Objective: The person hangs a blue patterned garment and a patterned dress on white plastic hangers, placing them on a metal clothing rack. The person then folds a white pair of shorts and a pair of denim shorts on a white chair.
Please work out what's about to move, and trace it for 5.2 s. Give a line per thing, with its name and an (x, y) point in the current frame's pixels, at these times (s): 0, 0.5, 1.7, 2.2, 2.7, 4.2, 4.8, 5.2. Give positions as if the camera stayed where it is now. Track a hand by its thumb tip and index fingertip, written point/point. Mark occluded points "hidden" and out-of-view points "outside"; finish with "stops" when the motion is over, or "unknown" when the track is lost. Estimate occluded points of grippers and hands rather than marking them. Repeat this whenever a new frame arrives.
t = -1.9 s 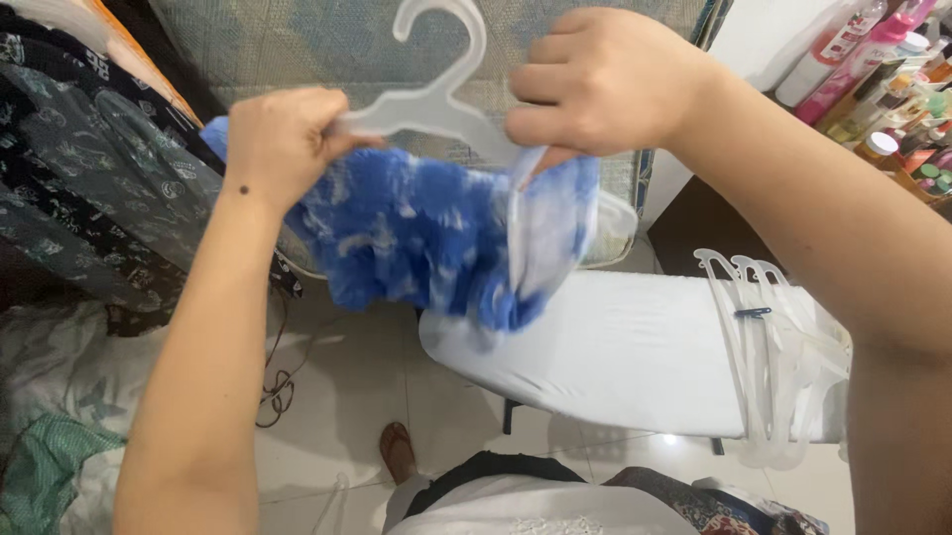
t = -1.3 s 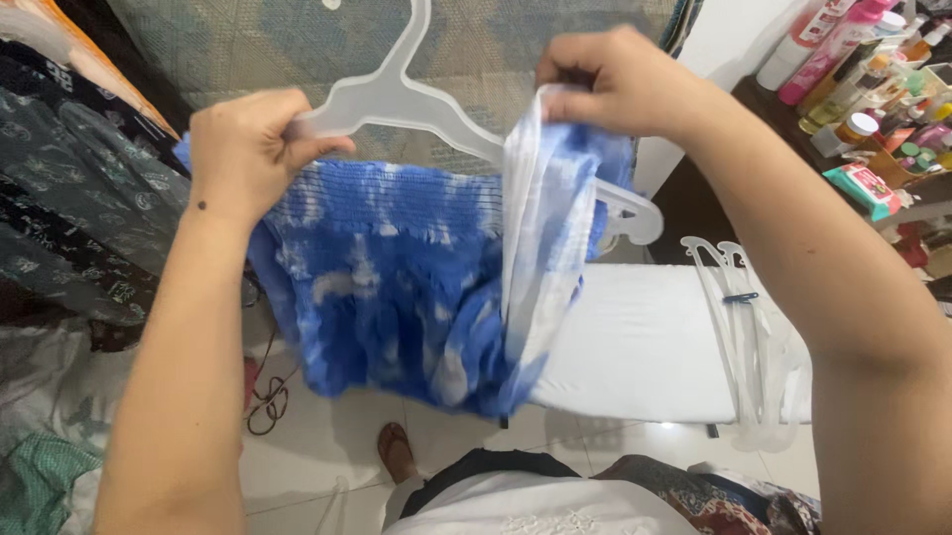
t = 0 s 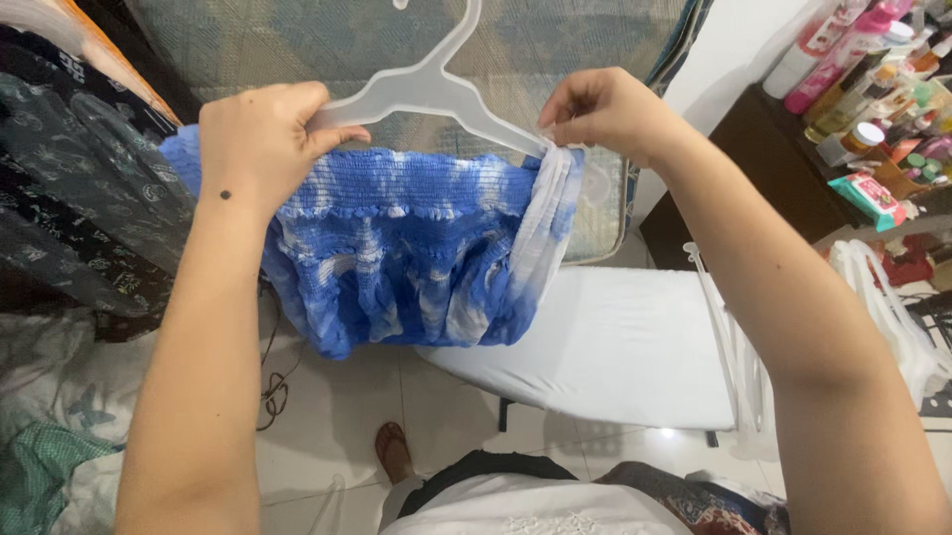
blue tie-dye smocked top: (416, 250) (414, 247) (462, 246) (462, 247) (450, 251) (475, 266) (477, 254) (475, 258)
translucent white plastic hanger: (422, 86) (416, 74) (485, 102) (513, 83) (487, 109) (497, 117) stops
left hand: (369, 132)/(310, 126) (366, 131)/(308, 128) (379, 173)/(347, 137) (268, 153)/(234, 122) (342, 172)/(320, 141) (348, 127)/(339, 111) (386, 140)/(354, 128) (373, 87)/(356, 74)
right hand: (557, 134)/(551, 123) (554, 130)/(551, 123) (499, 133)/(521, 103) (522, 119)/(549, 108) (504, 141)/(523, 118) (507, 153)/(523, 136) (507, 147)/(523, 138) (506, 156)/(514, 135)

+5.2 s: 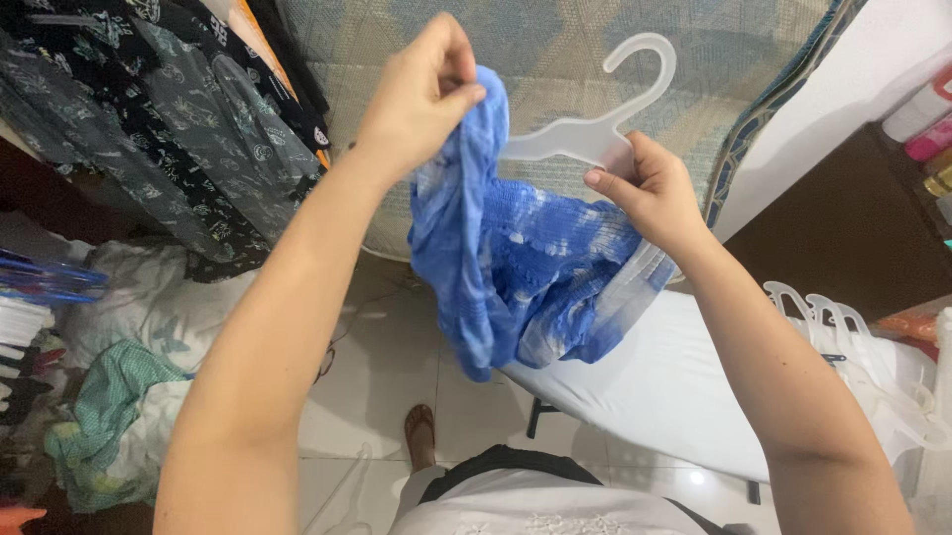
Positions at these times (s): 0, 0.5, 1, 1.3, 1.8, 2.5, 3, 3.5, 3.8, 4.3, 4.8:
blue tie-dye smocked top: (533, 270) (532, 276) (530, 269) (532, 276) (392, 242) (29, 193) (50, 145) (234, 219) stops
translucent white plastic hanger: (588, 138) (592, 137) (578, 144) (562, 140) (342, 55) outside outside hidden hidden hidden hidden
left hand: (481, 95)/(468, 82) (438, 135)/(459, 104) (393, 151)/(424, 121) (377, 145)/(395, 138) (245, 249)/(291, 244) (124, 392)/(132, 379) (42, 355)/(25, 344) (256, 229)/(213, 215) (461, 234)/(434, 203) (667, 381)/(669, 341) outside
right hand: (589, 178)/(599, 159) (595, 177)/(601, 163) (583, 182)/(597, 171) (573, 178)/(585, 159) (375, 106)/(394, 89) outside outside (527, 214)/(566, 171) (713, 356)/(786, 345) outside outside

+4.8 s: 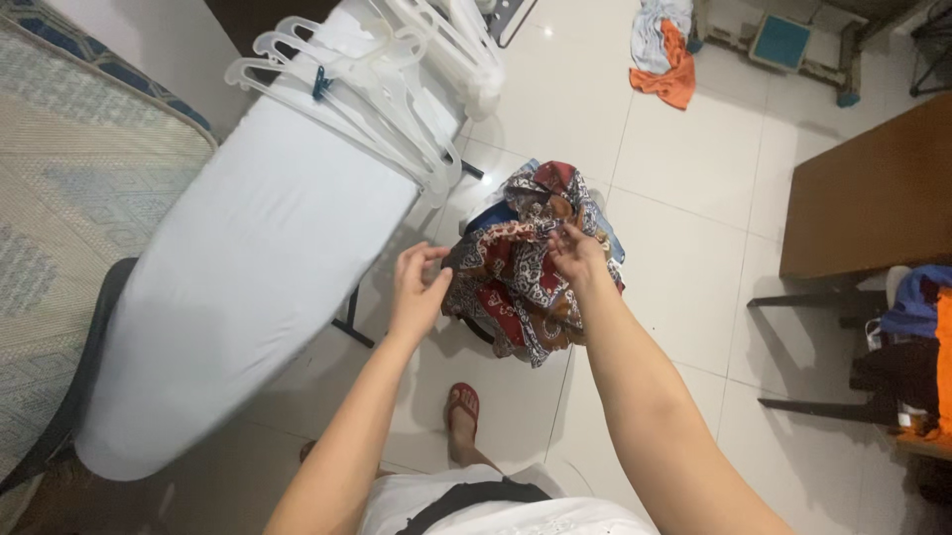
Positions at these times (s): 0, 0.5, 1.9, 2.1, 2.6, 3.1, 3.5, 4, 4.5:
red, brown and navy patterned collared garment: (533, 267) (508, 293) outside (137, 261) (213, 286) (215, 289) (191, 305) (193, 301) (199, 295)
left hand: (451, 271)/(445, 251) (480, 257)/(483, 265) outside outside (93, 352)/(67, 331) (221, 309)/(212, 309) (236, 312)/(206, 317) (203, 312)/(208, 310) (208, 316)/(214, 318)
right hand: (570, 216)/(562, 214) (523, 292)/(509, 283) outside (331, 143)/(347, 136) (317, 235)/(295, 211) (269, 297)/(251, 276) (245, 294)/(247, 297) (201, 306)/(208, 309) (205, 308)/(205, 314)

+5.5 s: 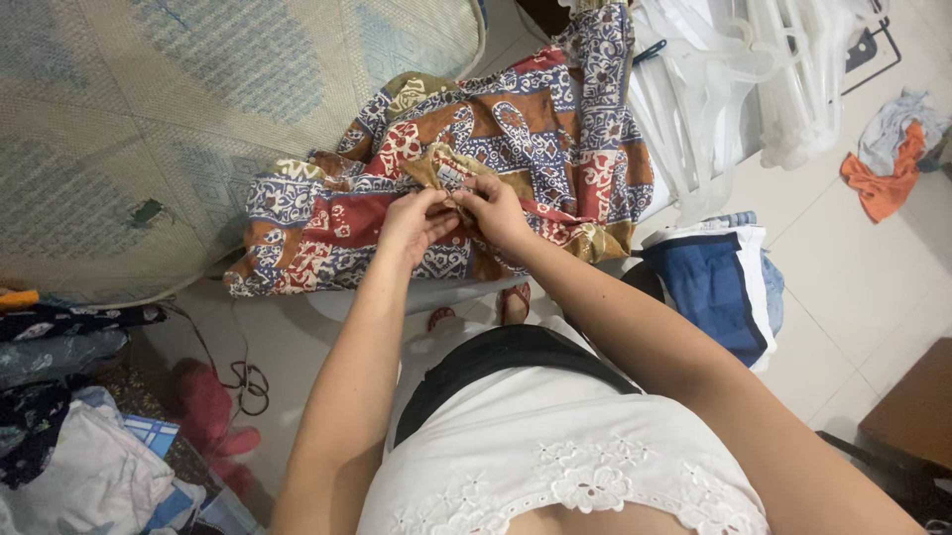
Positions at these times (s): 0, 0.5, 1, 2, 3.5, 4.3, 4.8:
red, brown and navy patterned collared garment: (454, 181) (452, 181) (462, 195) (465, 186) (465, 182) (425, 179) (425, 168)
white plastic hanger with crossbar: hidden hidden hidden (669, 93) (478, 200) (445, 134) (421, 117)
left hand: (440, 192)/(445, 196) (435, 188)/(434, 183) (414, 181)/(381, 160) (394, 174)/(392, 157) (380, 234)/(378, 201) (351, 179)/(319, 134) (335, 164)/(319, 150)
right hand: (456, 195)/(456, 196) (459, 186)/(452, 188) (657, 129)/(661, 115) (741, 112)/(749, 105) (505, 201)/(492, 203) (568, 196)/(549, 174) (536, 182)/(518, 159)

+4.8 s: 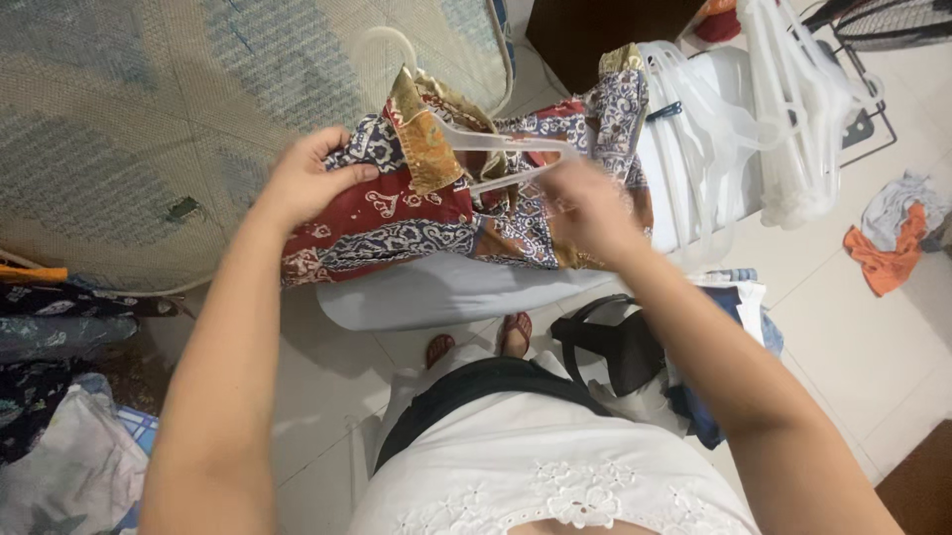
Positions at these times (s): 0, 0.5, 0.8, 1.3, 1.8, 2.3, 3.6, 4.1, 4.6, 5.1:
red, brown and navy patterned collared garment: (454, 186) (456, 207) (449, 213) (442, 205) (436, 198) (462, 206) (488, 217) (474, 218) stops
white plastic hanger with crossbar: (454, 143) (390, 145) (396, 170) (397, 176) (425, 173) (486, 131) (496, 165) stops
left hand: (375, 173)/(363, 160) (350, 195)/(339, 186) (360, 214)/(351, 197) (341, 224)/(329, 212) (321, 217)/(318, 195) (428, 190)/(412, 158) (419, 210)/(410, 202) (474, 267)/(457, 259) (466, 260)/(466, 257) (468, 248)/(468, 245)
right hand: (552, 207)/(538, 185) (466, 238)/(460, 231) (454, 255)/(455, 248) (501, 204)/(505, 187) (563, 180)/(566, 167) (501, 168)/(502, 105) (572, 185)/(574, 166) (491, 264)/(497, 256) (491, 259)/(496, 255) (480, 242)/(479, 246)

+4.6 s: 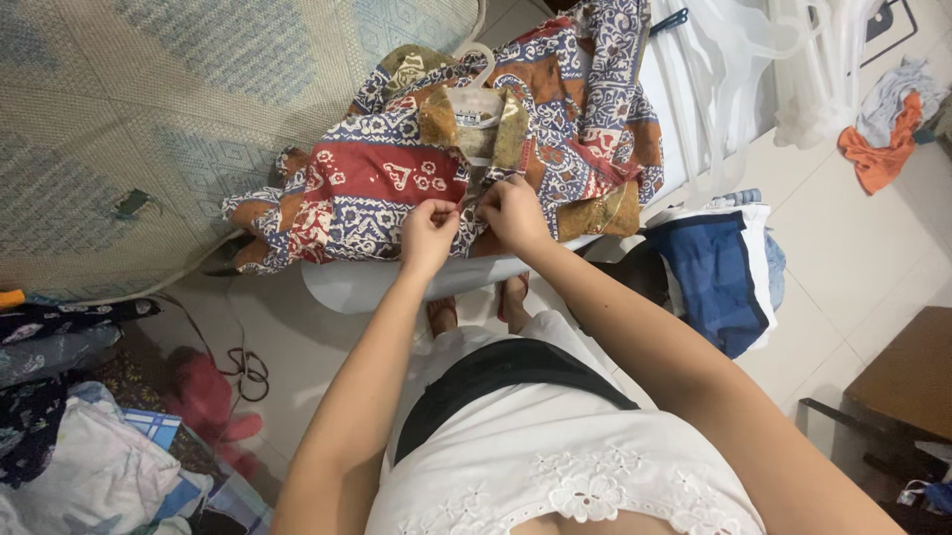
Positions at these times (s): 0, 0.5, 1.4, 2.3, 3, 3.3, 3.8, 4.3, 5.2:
left hand: (457, 214)/(456, 210) (457, 202)/(458, 198) (473, 203)/(467, 190) (465, 201)/(463, 198) (451, 173)/(466, 151) (451, 162)/(455, 147) (478, 169)/(473, 152) (478, 169)/(475, 154) (481, 162)/(472, 152)
right hand: (485, 211)/(489, 206) (471, 193)/(470, 198) (486, 190)/(479, 197) (476, 196)/(473, 200) (491, 197)/(472, 155) (504, 162)/(500, 149) (492, 158)/(487, 153) (493, 161)/(493, 153) (491, 152)/(488, 157)

